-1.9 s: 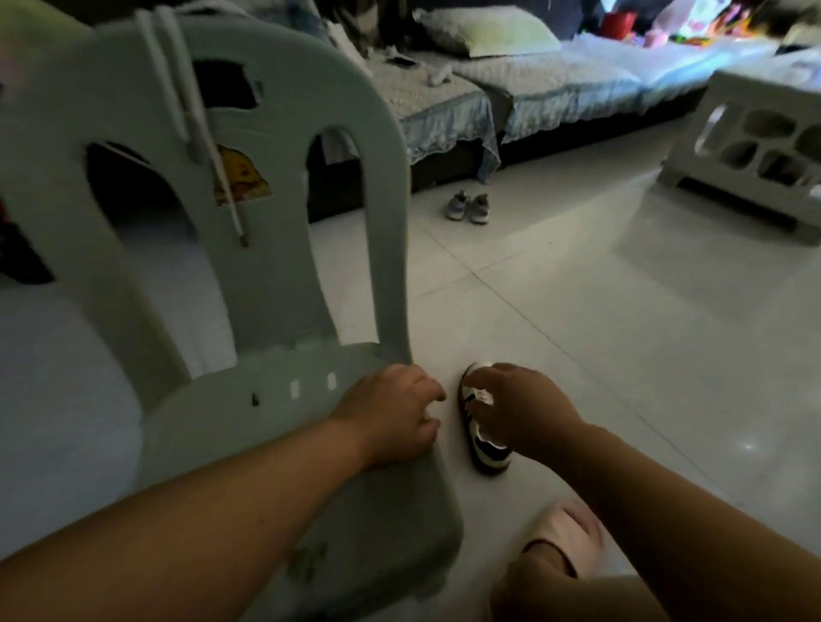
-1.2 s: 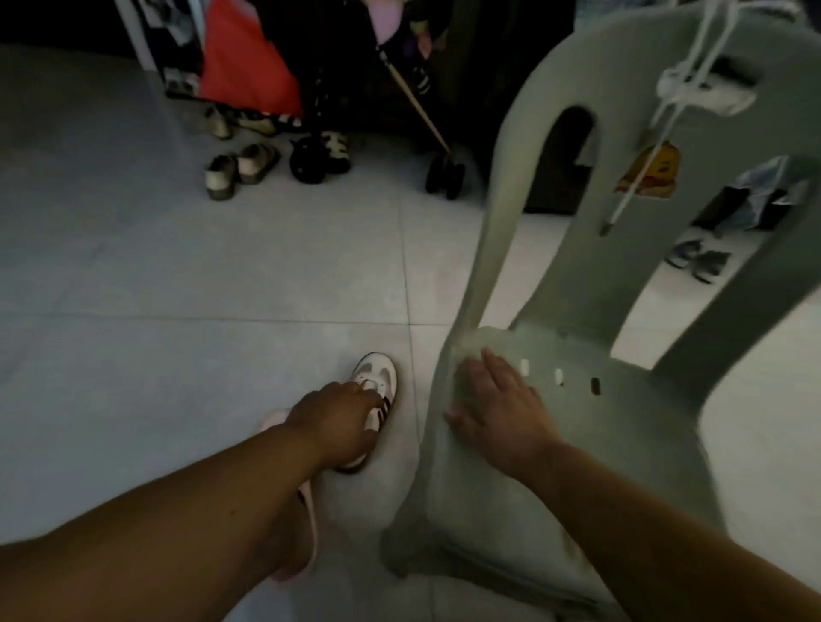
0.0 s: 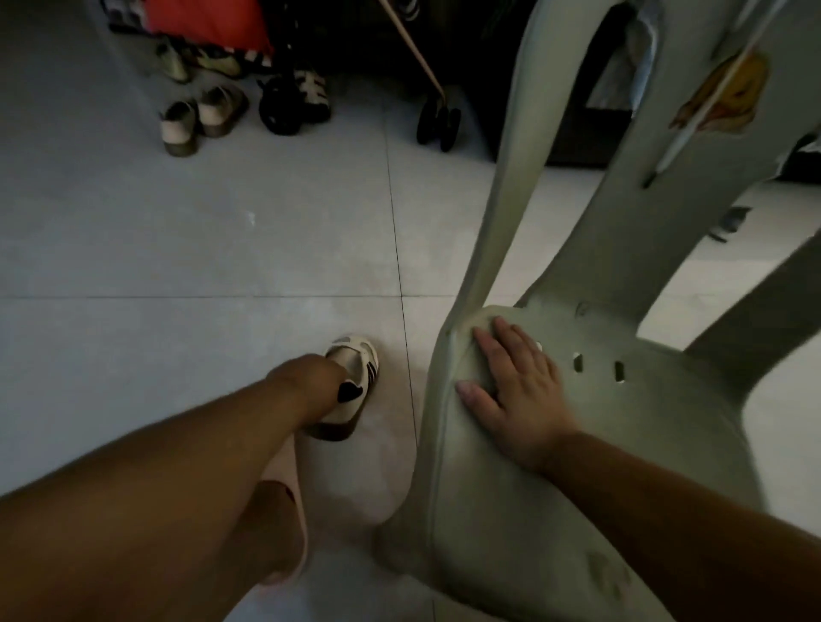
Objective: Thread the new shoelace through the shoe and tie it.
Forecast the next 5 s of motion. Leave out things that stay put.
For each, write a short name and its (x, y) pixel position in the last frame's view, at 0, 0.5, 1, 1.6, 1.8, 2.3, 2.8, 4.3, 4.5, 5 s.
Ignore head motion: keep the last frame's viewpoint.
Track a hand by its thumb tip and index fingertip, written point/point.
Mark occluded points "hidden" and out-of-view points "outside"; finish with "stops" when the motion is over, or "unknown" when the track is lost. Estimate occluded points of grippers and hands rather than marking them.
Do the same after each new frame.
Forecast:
white sneaker with black stripes: (344, 385) (491, 520) outside (698, 460) (679, 477) (714, 489) (783, 456) (787, 477) stops
white shoelace: (731, 71) (731, 71) (731, 71) (731, 71) (731, 71) (731, 71) (731, 71) (676, 151) (613, 278) (591, 360)
left hand: (349, 396)/(336, 385) (347, 456)/(384, 448) (744, 589)/(718, 538) (691, 553)/(659, 509) (660, 476)/(652, 398) (678, 417)/(653, 406) (718, 398)/(695, 357) (676, 268)/(661, 159) (698, 310)/(672, 131) (661, 305)/(689, 262)
right hand: (465, 380)/(476, 320) (564, 451)/(581, 377) (756, 398)/(702, 383) (626, 453)/(637, 365) (633, 450)/(641, 359) (659, 467)/(633, 375) (743, 314)/(749, 234) outside/(804, 138) (751, 329)/(702, 317) (703, 313)/(680, 332)

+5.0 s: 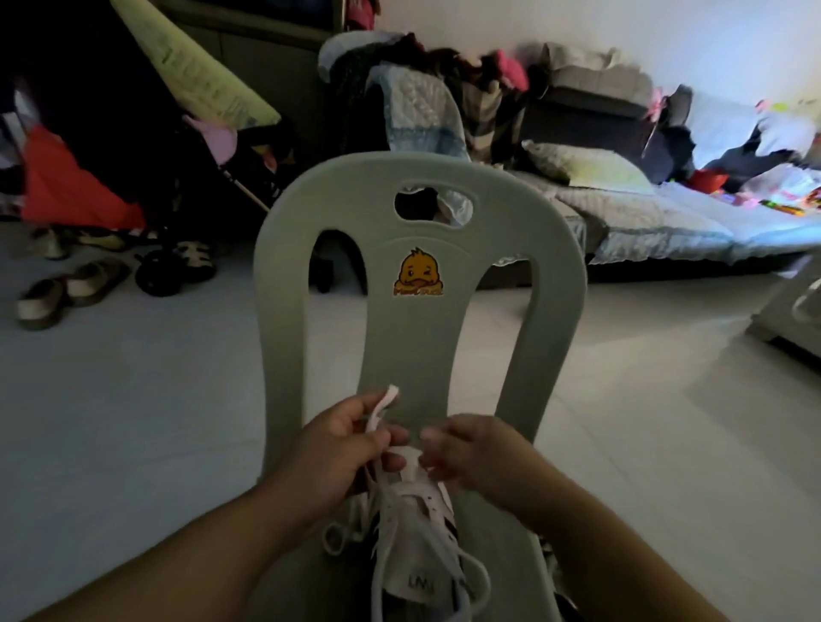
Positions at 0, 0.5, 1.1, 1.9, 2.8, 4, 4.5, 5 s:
white sneaker with black stripes: (417, 551) (417, 551) (417, 551) (417, 551) (417, 551) (374, 591) (381, 591) (388, 596)
white shoelace: (382, 481) (440, 462) (411, 463) (463, 452) (433, 509) (429, 484) (486, 501) (455, 540)
left hand: (386, 431)/(401, 393) (402, 415)/(427, 410) (383, 392)/(408, 375) (437, 458)/(450, 476) (400, 467)/(395, 470) (363, 503)/(378, 487) (364, 505)/(385, 494) (435, 503)/(379, 497)
right hand: (415, 432)/(412, 449) (463, 387)/(454, 386) (397, 503)/(412, 518) (504, 374)/(472, 394) (424, 453)/(424, 469) (406, 523)/(423, 520) (491, 450)/(525, 445) (440, 484)/(441, 506)

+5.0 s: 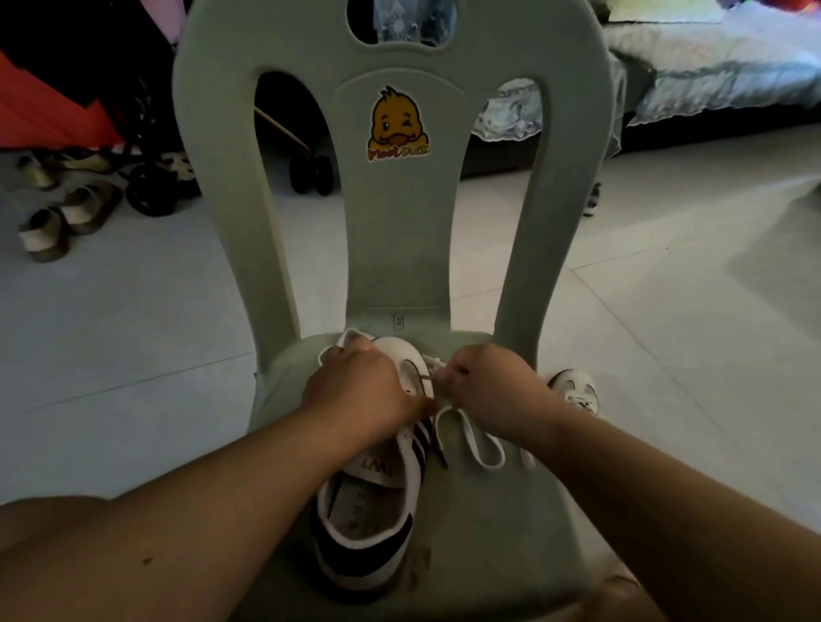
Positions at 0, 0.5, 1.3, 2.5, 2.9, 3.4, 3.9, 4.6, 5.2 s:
white sneaker with black stripes: (375, 468) (387, 487) (396, 490) (389, 488) (387, 484) (386, 483) (387, 482) (392, 489) (384, 495)
white shoelace: (459, 417) (404, 355) (406, 356) (396, 353) (389, 352) (386, 350) (389, 351) (397, 350) (381, 355)
left hand: (434, 384)/(380, 383) (434, 432)/(435, 432) (446, 435)/(443, 412) (445, 429)/(452, 429) (422, 423)/(452, 420) (431, 414)/(437, 421) (433, 416)/(439, 418) (416, 398)/(404, 415) (376, 371)/(380, 391)
right hand: (438, 365)/(442, 386) (454, 406)/(452, 415) (457, 406)/(455, 400) (440, 401)/(447, 398) (445, 412)/(439, 402) (442, 416)/(438, 404) (428, 412)/(430, 391) (437, 442)/(432, 390) (378, 397)/(381, 412)

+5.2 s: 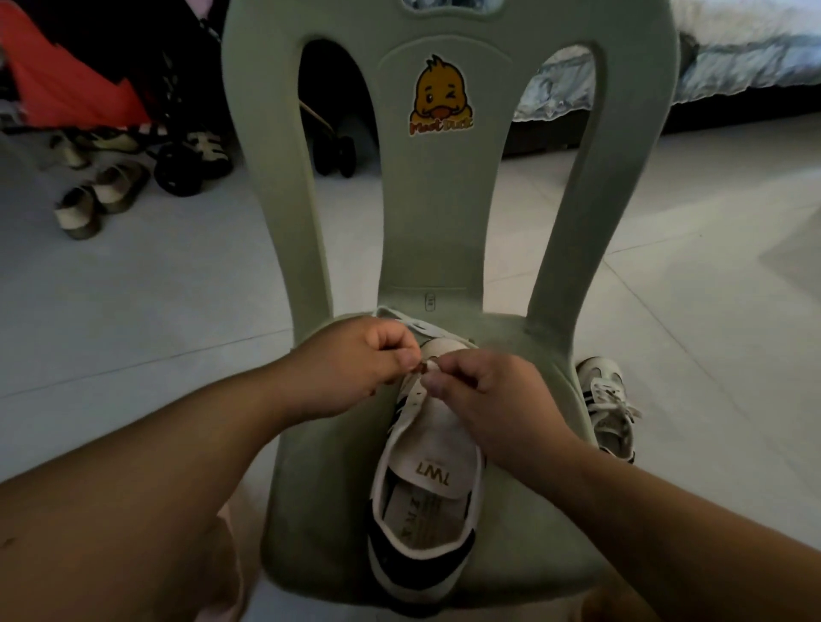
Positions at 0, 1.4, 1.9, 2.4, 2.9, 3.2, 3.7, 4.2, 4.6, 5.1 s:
white shoelace: (423, 331) (411, 323) (400, 320) (406, 322) (375, 339) (295, 325) (374, 329) (357, 414) (295, 314) (437, 374)
left hand: (419, 347)/(422, 367) (430, 387)/(427, 365) (424, 373)/(431, 377) (418, 361)/(428, 365) (319, 272)/(339, 276) (52, 182)/(53, 181) (413, 369)/(426, 356) (407, 363)/(401, 385) (225, 253)/(203, 264) (418, 381)/(410, 349)
right hand: (420, 373)/(422, 388) (440, 392)/(435, 393) (433, 387)/(433, 389) (416, 376)/(410, 363) (387, 392)/(400, 357) (392, 396)/(401, 364) (400, 385)/(402, 357) (392, 388)/(405, 355) (394, 396)/(403, 360) (415, 390)/(433, 365)

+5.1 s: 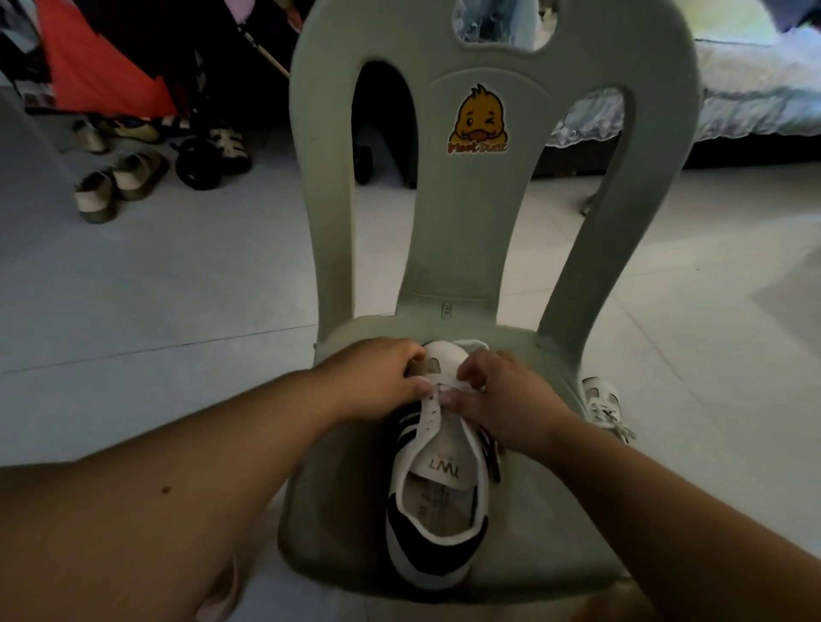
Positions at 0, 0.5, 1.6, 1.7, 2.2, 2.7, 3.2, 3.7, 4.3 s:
white sneaker with black stripes: (439, 462) (440, 463) hidden hidden hidden hidden (433, 460) (434, 468) (462, 576)
white shoelace: (455, 378) (507, 420) (561, 110) hidden hidden (464, 449) (376, 428) (381, 431) (435, 391)
left hand: (438, 383)/(430, 353) (446, 354)/(421, 385) unknown
right hand: (434, 391)/(451, 370) (474, 386)/(490, 415) unknown

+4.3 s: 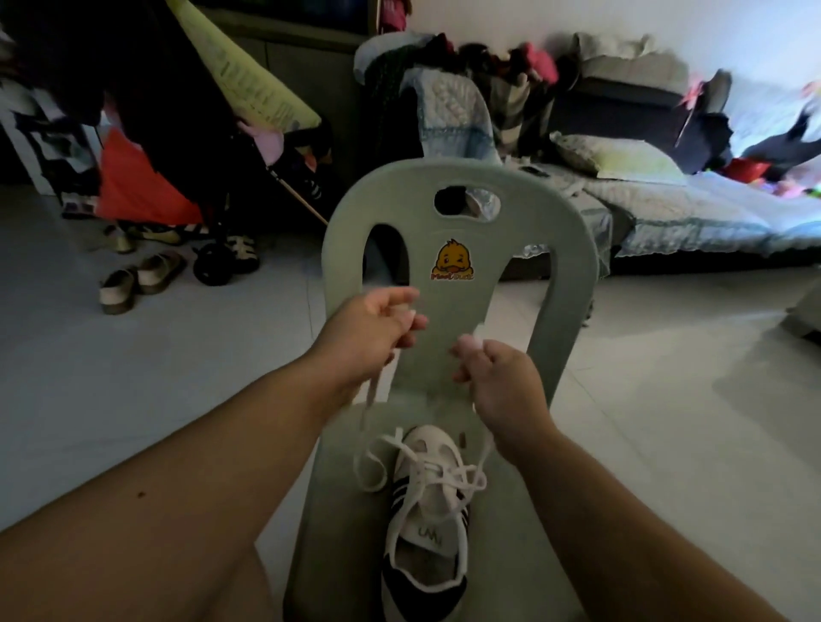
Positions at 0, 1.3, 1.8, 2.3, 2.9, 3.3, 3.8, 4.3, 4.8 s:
white shoelace: (423, 462) (523, 243) (507, 245) (435, 464) (487, 514) (414, 464) (406, 455) (383, 421) (384, 455)
left hand: (407, 308)/(421, 292) outside outside (428, 318)/(429, 325) (428, 469)/(406, 469) (408, 466)/(402, 473) (414, 454)/(408, 467) (354, 370)/(366, 378) (380, 445)/(377, 445)
right hand: (460, 334)/(448, 360) outside outside (484, 340)/(475, 356) (439, 465)/(445, 477) (426, 462)/(425, 476) (418, 460)/(414, 472) (399, 489)/(402, 464) (395, 487)/(400, 464)

